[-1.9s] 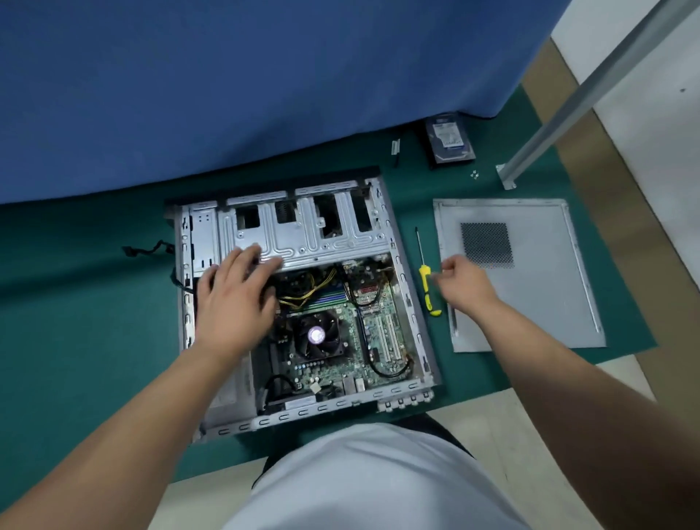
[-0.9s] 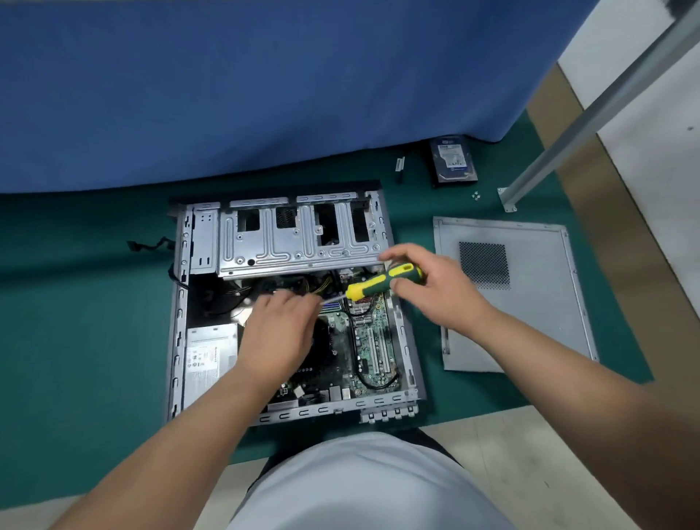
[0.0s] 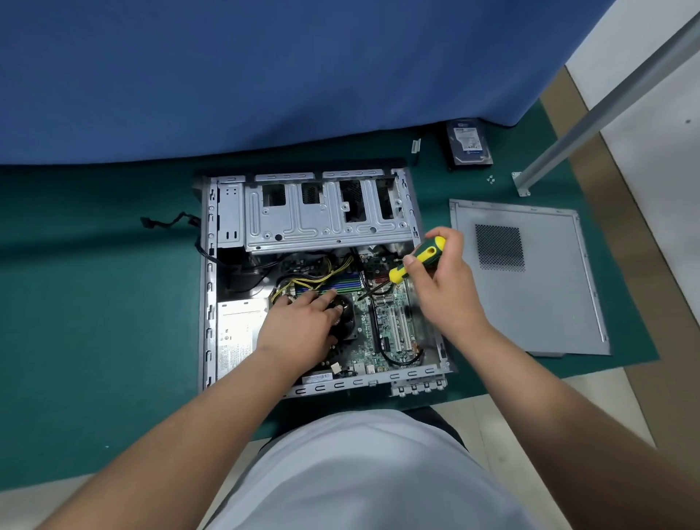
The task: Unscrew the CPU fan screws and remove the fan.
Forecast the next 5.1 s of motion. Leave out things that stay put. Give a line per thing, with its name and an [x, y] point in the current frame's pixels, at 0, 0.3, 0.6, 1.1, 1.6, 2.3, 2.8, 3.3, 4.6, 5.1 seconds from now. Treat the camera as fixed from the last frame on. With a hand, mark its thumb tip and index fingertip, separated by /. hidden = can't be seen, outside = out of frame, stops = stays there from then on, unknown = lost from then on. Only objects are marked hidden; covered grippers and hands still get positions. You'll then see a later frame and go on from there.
yellow and green screwdriver: [398, 274] [397, 279] [388, 282] [371, 284] [374, 284] [367, 288] stops
left hand: [336, 333]/[340, 299] [333, 332]/[338, 299] [334, 331]/[338, 299] [335, 333]/[338, 299] [336, 332]/[339, 300] [336, 333]/[339, 300] [336, 333]/[339, 299] [336, 334]/[339, 300] [324, 312]/[328, 286] [273, 284]/[265, 251]
right hand: [409, 257]/[424, 239] [409, 263]/[423, 245] [393, 270]/[408, 250] [359, 261]/[400, 254] [379, 272]/[375, 254] [362, 266]/[382, 256] [361, 256]/[377, 248] [356, 285]/[354, 262] [350, 257]/[379, 244] [344, 254]/[377, 245]

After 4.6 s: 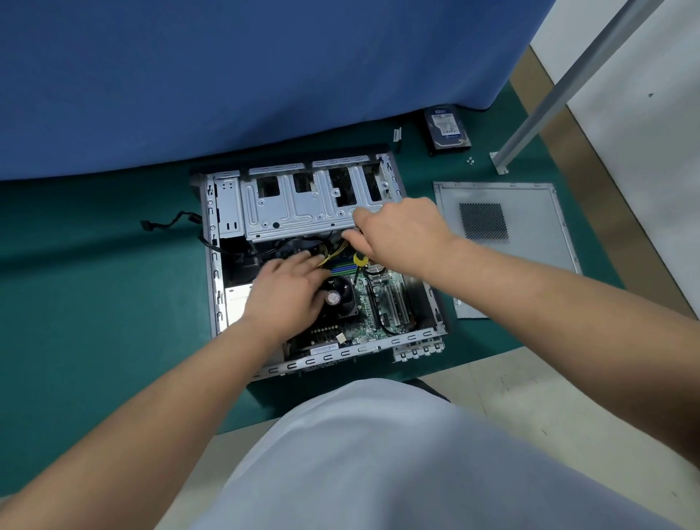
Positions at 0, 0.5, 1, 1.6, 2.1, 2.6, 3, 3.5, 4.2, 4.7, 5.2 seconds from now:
yellow and green screwdriver: [361, 259] [361, 257] [361, 257] [364, 261] [369, 256] [363, 259] [359, 263] [360, 262] [367, 259] [392, 266] [392, 276]
left hand: [325, 290]/[327, 267] [276, 266]/[265, 238] stops
right hand: [345, 232]/[370, 220] [340, 229]/[369, 220] [344, 232]/[371, 224] [344, 221]/[378, 214] [353, 229]/[382, 222] [350, 234]/[378, 229] [365, 264]/[350, 261] [368, 256]/[360, 240] [370, 252]/[364, 221] [396, 251]/[415, 215] [395, 259]/[408, 234]

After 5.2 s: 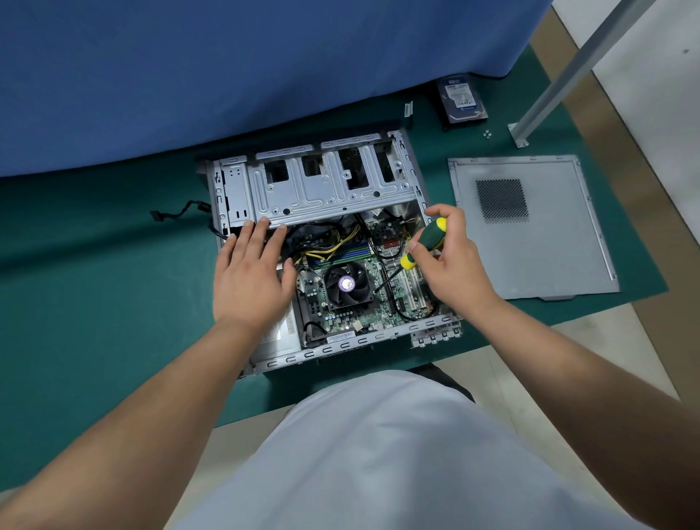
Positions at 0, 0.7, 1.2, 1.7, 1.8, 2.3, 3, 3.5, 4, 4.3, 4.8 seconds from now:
yellow and green screwdriver: [409, 260] [391, 265] [388, 269] [387, 272] [385, 275] [379, 279] [386, 270] [387, 272] [383, 278] [389, 269] [386, 278]
right hand: [412, 243]/[425, 216] [376, 240]/[402, 229] [373, 236]/[397, 220] [366, 245]/[403, 241] [373, 252]/[391, 240] [378, 272]/[386, 254] [372, 248]/[401, 236] [380, 252]/[394, 237] [387, 272]/[389, 254] [378, 249]/[401, 232] [377, 264]/[391, 245]

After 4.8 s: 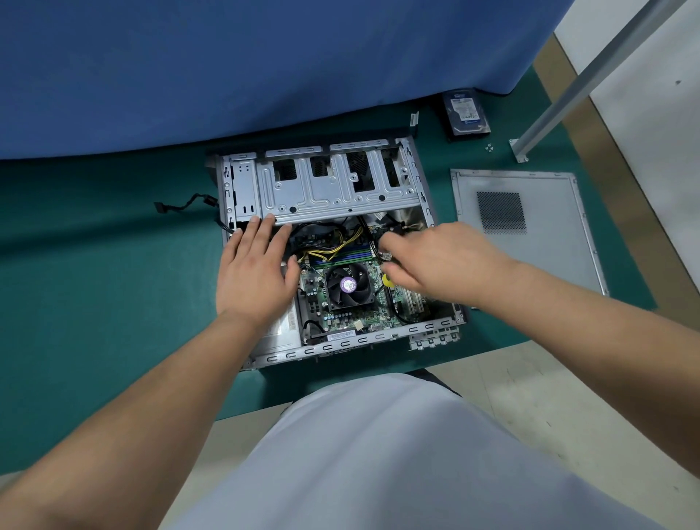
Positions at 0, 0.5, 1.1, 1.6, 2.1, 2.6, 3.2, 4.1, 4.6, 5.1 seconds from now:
yellow and green screwdriver: [389, 280] [388, 277] [389, 275] [398, 250] [341, 247] [336, 246] [324, 253] [322, 255] [320, 260] [327, 257]
left hand: [290, 254]/[280, 224] [290, 254]/[281, 225] [290, 254]/[280, 225] [289, 254]/[280, 224] [289, 253]/[280, 224] [288, 254]/[280, 223] [288, 255]/[280, 223] [290, 251]/[279, 224] [283, 286]/[273, 258] [284, 297]/[273, 265]
right hand: [382, 266]/[395, 248] [393, 271]/[395, 254] [392, 269]/[381, 254] [404, 226]/[409, 204] [345, 228]/[348, 208] [338, 226]/[342, 207] [319, 242]/[325, 218] [305, 228]/[358, 233] [312, 248]/[331, 226] [328, 246]/[323, 223]

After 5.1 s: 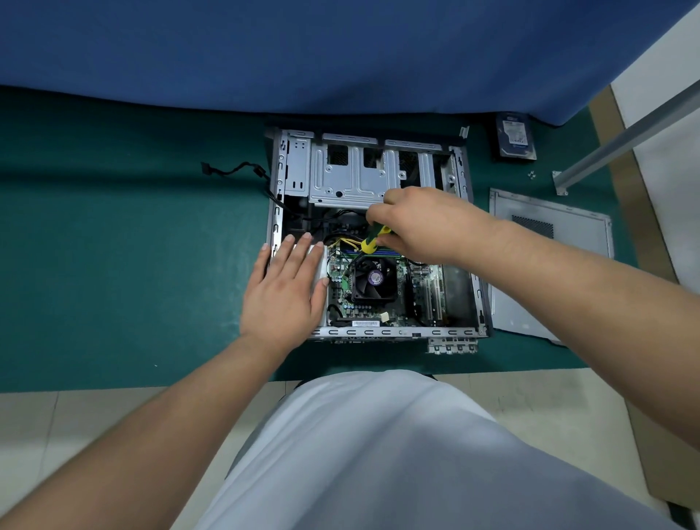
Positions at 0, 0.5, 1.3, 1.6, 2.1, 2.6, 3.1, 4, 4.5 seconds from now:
yellow and green screwdriver: [370, 245] [372, 242] [362, 241] [358, 242] [360, 247] [357, 241] [354, 245] [359, 241] [356, 239]
right hand: [374, 234]/[373, 212] [394, 224]/[365, 220] [352, 224]/[371, 208] [368, 244]/[355, 238] [368, 249]/[351, 230] [361, 243]/[351, 227] [353, 240]/[336, 216] [356, 227]/[360, 208] [345, 218]/[364, 201]

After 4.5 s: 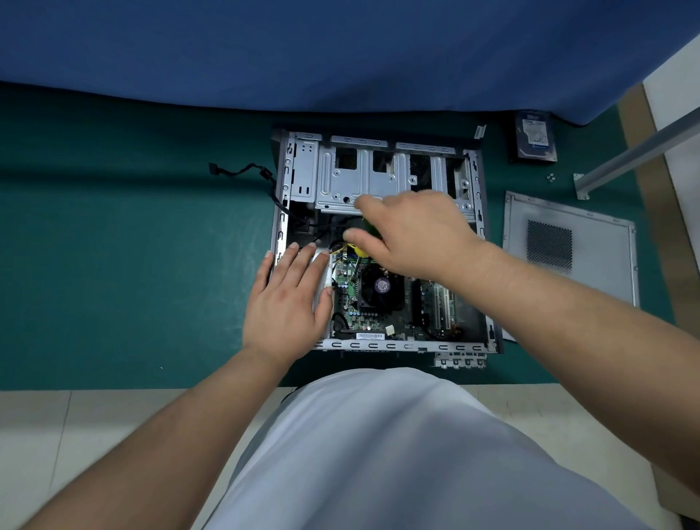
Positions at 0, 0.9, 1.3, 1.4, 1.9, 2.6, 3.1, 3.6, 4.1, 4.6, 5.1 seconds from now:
yellow and green screwdriver: [362, 250] [365, 250] [364, 253] [367, 251] [370, 252] [367, 250] [366, 245] [372, 246] [386, 261] [387, 265] [374, 281]
right hand: [351, 229]/[372, 210] [347, 225]/[375, 212] [349, 236]/[369, 214] [351, 226]/[377, 213] [358, 232]/[372, 218] [358, 230]/[373, 214] [356, 250]/[361, 223] [364, 246]/[375, 222] [387, 244]/[403, 236] [390, 247]/[406, 237] [368, 279]/[379, 252]

